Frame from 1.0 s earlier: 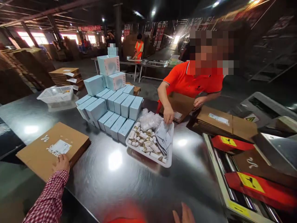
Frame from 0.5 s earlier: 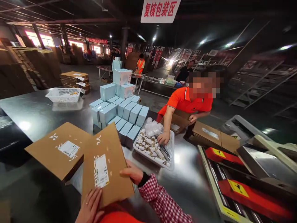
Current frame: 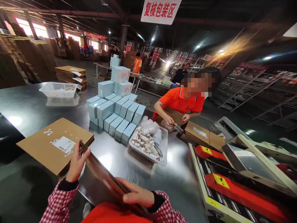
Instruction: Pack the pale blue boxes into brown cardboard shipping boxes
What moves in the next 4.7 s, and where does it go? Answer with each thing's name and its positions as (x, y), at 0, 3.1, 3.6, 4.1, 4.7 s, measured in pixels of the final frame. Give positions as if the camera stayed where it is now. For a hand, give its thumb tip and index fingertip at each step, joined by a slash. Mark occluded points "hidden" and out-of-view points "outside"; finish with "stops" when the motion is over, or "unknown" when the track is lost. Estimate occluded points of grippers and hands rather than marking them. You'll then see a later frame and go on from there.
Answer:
brown cardboard shipping box: (109, 183) hidden (103, 148) (107, 161) (114, 182)
pair of pale blue boxes: (102, 109) (101, 105) (105, 117) (105, 171) (112, 182)
right hand: (124, 204)/(111, 186) (94, 110)/(100, 102) (109, 132)/(109, 120) (126, 187)/(115, 184) (121, 193)/(114, 188)

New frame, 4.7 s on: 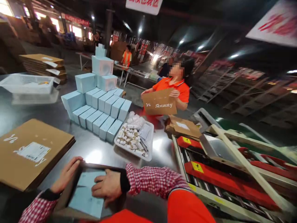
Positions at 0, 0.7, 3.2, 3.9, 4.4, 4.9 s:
brown cardboard shipping box: (90, 193) (89, 195) (105, 190) (105, 190) (105, 176) (101, 188)
pair of pale blue boxes: (88, 193) (94, 193) (114, 195) (114, 195) hidden hidden
flat translucent plastic pouch: hidden hidden (127, 148) (106, 188) (102, 183) (102, 183)
left hand: (80, 162)/(82, 161) (81, 163)/(83, 163) (115, 156)/(111, 144) (97, 185)/(97, 166) unknown
right hand: (100, 203)/(92, 199) (86, 207)/(84, 196) (132, 152)/(131, 147) (136, 154)/(134, 141) (121, 173)/(118, 166) (114, 180)/(114, 170)

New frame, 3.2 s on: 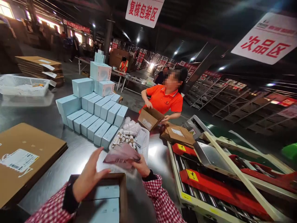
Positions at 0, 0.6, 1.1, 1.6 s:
brown cardboard shipping box: (98, 198) (98, 198) (97, 187) (92, 200)
flat translucent plastic pouch: (122, 155) (98, 200) (93, 195) (93, 195)
left hand: (109, 165)/(106, 151) (88, 197)/(89, 176) unknown
right hand: (127, 160)/(126, 154) (131, 162)/(129, 148) (114, 183)/(111, 175) (107, 191)/(108, 179)

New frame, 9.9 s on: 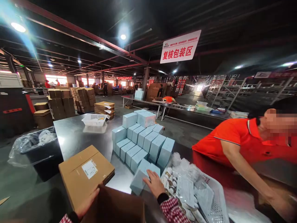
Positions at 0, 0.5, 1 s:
brown cardboard shipping box: (116, 208) outside outside
pair of pale blue boxes: (145, 177) outside outside
right hand: (146, 178)/(146, 170) outside outside

